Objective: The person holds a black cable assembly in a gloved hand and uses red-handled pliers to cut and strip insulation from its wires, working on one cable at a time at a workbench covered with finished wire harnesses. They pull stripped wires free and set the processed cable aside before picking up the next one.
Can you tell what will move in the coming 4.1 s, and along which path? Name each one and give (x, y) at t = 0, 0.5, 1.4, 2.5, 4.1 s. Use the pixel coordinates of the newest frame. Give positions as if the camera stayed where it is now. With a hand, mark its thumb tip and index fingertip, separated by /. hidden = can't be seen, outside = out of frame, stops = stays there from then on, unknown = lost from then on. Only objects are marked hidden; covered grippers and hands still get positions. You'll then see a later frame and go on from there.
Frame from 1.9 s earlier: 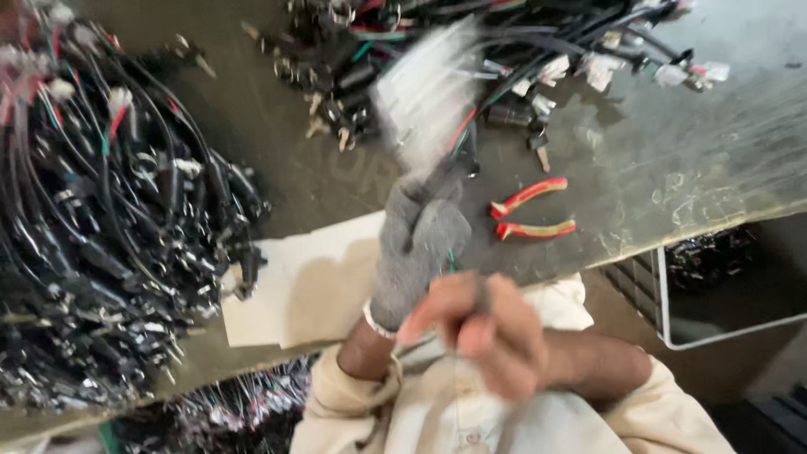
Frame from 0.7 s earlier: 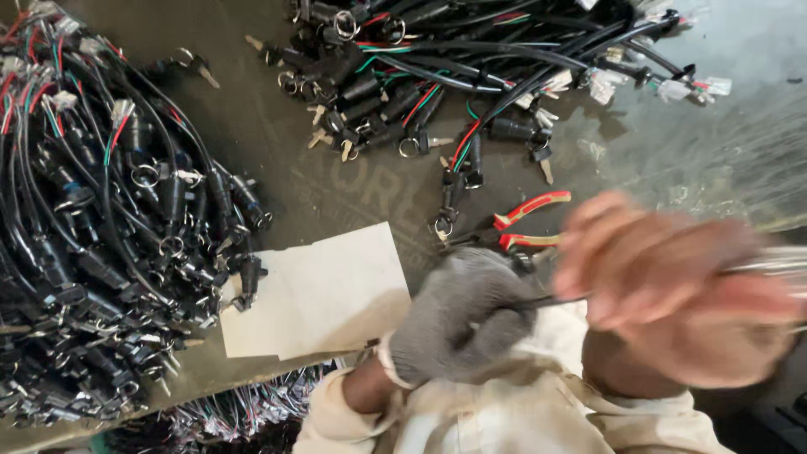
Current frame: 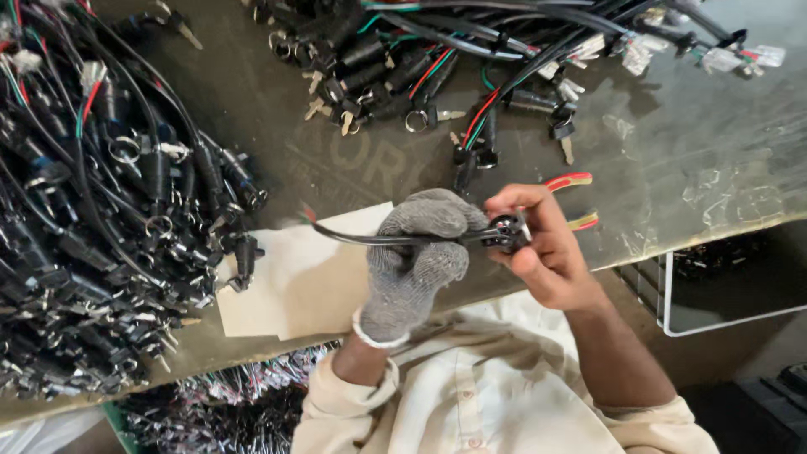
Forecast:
red and yellow handled pliers: (567, 202) (567, 202) (567, 202) (567, 202) (514, 244)
black key switch cable assembly: (410, 240) (377, 263) (385, 213) (414, 162) (534, 168)
left hand: (464, 252)/(452, 230) (483, 257)/(471, 235) (475, 254)/(460, 204) (492, 256)/(494, 232) (495, 280)/(475, 208)
right hand: (522, 256)/(499, 212) (497, 249)/(492, 209) (496, 255)/(479, 230) (495, 263)/(487, 218) (503, 248)/(502, 222)

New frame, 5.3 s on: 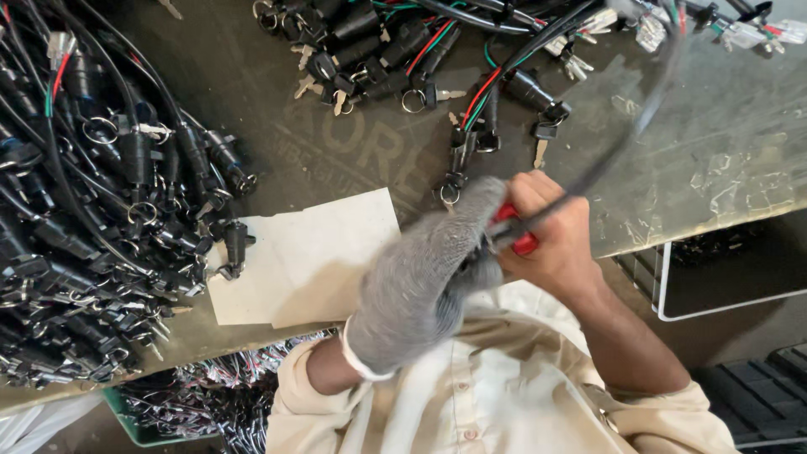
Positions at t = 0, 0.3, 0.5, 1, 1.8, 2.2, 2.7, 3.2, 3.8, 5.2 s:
red and yellow handled pliers: (514, 232) (549, 175) (577, 152) stops
black key switch cable assembly: (586, 183) (209, 170) (187, 65) stops
black key switch cable assembly: (517, 58) (517, 58) (517, 58) (442, 157) (445, 243) (559, 285) (435, 245) (323, 222) (330, 183) (365, 207)
left hand: (477, 266)/(483, 192) (297, 211)/(220, 163) (287, 164)/(159, 125) (431, 275)/(434, 256) (305, 248)/(396, 253) (557, 338)/(557, 333) (502, 247)/(497, 232) (467, 232)/(444, 202) (475, 229)/(445, 204) (497, 291)/(503, 260)
right hand: (491, 234)/(507, 207) (517, 189)/(550, 135) (526, 134)/(528, 85) (499, 181)/(498, 165) (444, 268)/(459, 261) (701, 403)/(596, 332) (709, 201)/(655, 196) (478, 228)/(475, 192) (483, 227)/(483, 189) (502, 283)/(467, 249)

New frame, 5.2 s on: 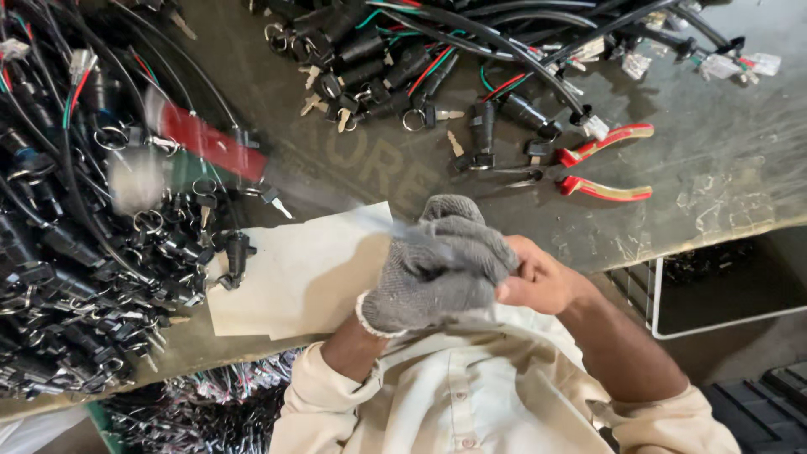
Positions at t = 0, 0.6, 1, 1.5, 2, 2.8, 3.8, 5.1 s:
red and yellow handled pliers: (567, 172) (566, 174) (547, 235) (503, 235) (493, 245) (494, 256) (496, 202) (496, 202)
black key switch cable assembly: (366, 221) (442, 133) (568, 183) (533, 194) (536, 164) (534, 234) (171, 90) (171, 90)
left hand: (493, 303)/(498, 273) (436, 225)/(452, 205) (460, 260)/(485, 229) (461, 291)/(449, 204) (471, 279)/(445, 216) (473, 294)/(469, 221) (313, 222)/(218, 176) (409, 161)/(406, 157)
right hand: (497, 296)/(463, 263) (534, 207)/(591, 153) (525, 240)/(522, 203) (469, 233)/(502, 213) (485, 248)/(485, 225) (449, 239)/(484, 230) (471, 26)/(469, 18) (514, 181)/(496, 168)

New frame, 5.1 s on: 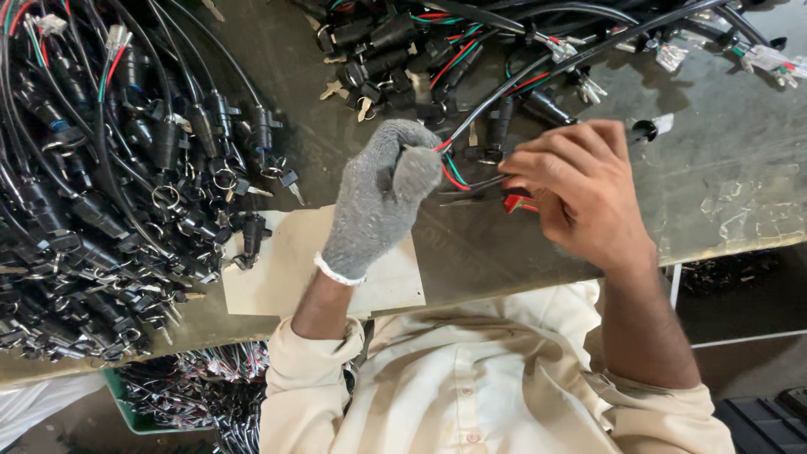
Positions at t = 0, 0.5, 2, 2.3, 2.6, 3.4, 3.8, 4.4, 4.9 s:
black key switch cable assembly: (485, 103) (490, 121) (492, 126) (470, 198) (603, 176) (406, 255) (576, 343) (470, 194) (383, 209)
black key switch cable assembly: (504, 179) (601, 151) (619, 138) (607, 118) stops
left hand: (429, 151)/(426, 148) (388, 141)/(433, 178) (401, 176)/(436, 154) (439, 231)/(440, 223) (494, 271)/(488, 249) (361, 261)/(399, 244) (556, 354)/(567, 326) (460, 250)/(483, 231) (469, 252)/(468, 229)
right hand: (534, 178)/(516, 164) (470, 197)/(506, 152) (505, 167)/(532, 118) (492, 222)/(495, 189) (623, 176)/(547, 199) (434, 289)/(441, 268) (676, 383)/(636, 379) (532, 182)/(528, 154) (533, 257)/(499, 223)

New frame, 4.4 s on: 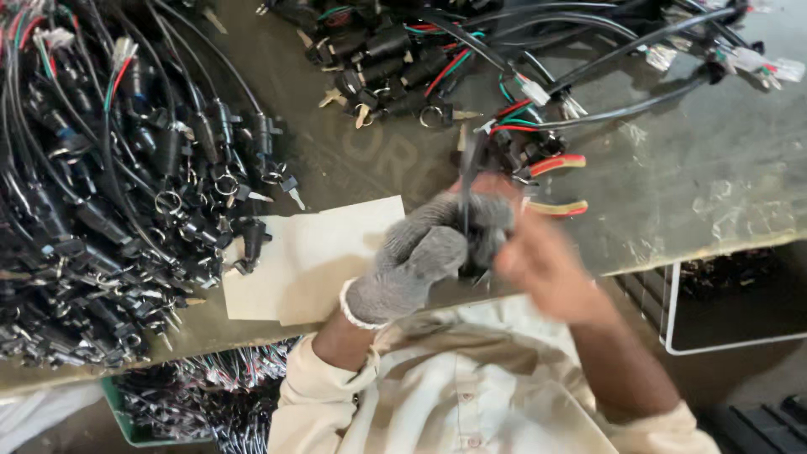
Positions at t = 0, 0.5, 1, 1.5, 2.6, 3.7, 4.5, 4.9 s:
red and yellow handled pliers: (527, 189) (527, 189) (527, 189) (527, 189) (527, 189) (527, 189) (496, 235) (495, 239)
black key switch cable assembly: (467, 195) (382, 211) (348, 241) (390, 168) (400, 163) (443, 153) (553, 191) (522, 204)
left hand: (457, 250)/(480, 231) (466, 251)/(465, 230) (489, 259)/(479, 236) (491, 244)/(470, 206) (493, 266)/(495, 252) (415, 261)/(436, 236) (436, 265)/(452, 210) (457, 300)/(452, 220)
right hand: (527, 183)/(522, 156) (529, 256)/(496, 224) (505, 241)/(494, 212) (504, 245)/(497, 211) (498, 269)/(476, 224) (542, 81)/(583, 23) (484, 247)/(491, 214) (463, 238)/(495, 220)

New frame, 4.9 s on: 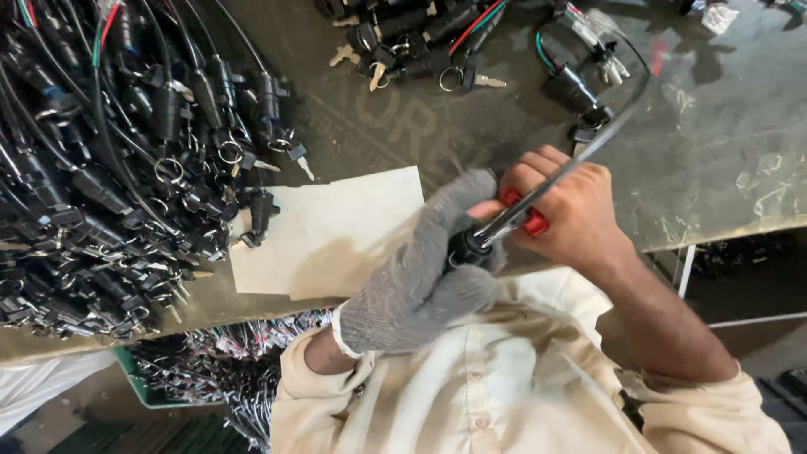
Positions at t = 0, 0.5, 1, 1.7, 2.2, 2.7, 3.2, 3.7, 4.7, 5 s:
red and yellow handled pliers: (520, 214) (519, 224) (512, 226) (498, 200) (515, 163) stops
black key switch cable assembly: (555, 177) (574, 129) (569, 130) (555, 133) (176, 78) hidden hidden hidden hidden hidden
black key switch cable assembly: hidden hidden hidden hidden hidden (601, 154) (448, 270) (608, 308) (426, 212) (363, 240)
left hand: (478, 279)/(476, 193) (480, 241)/(463, 183) (483, 249)/(463, 171) (433, 228)/(417, 173) (359, 174)/(297, 116) (515, 248)/(527, 224) (377, 148)/(430, 144) (575, 322)/(586, 317) (499, 225)/(490, 189) (503, 232)/(485, 209)
right hand: (481, 212)/(517, 194) (495, 226)/(524, 203) (483, 222)/(509, 202) (483, 210)/(508, 175) unknown

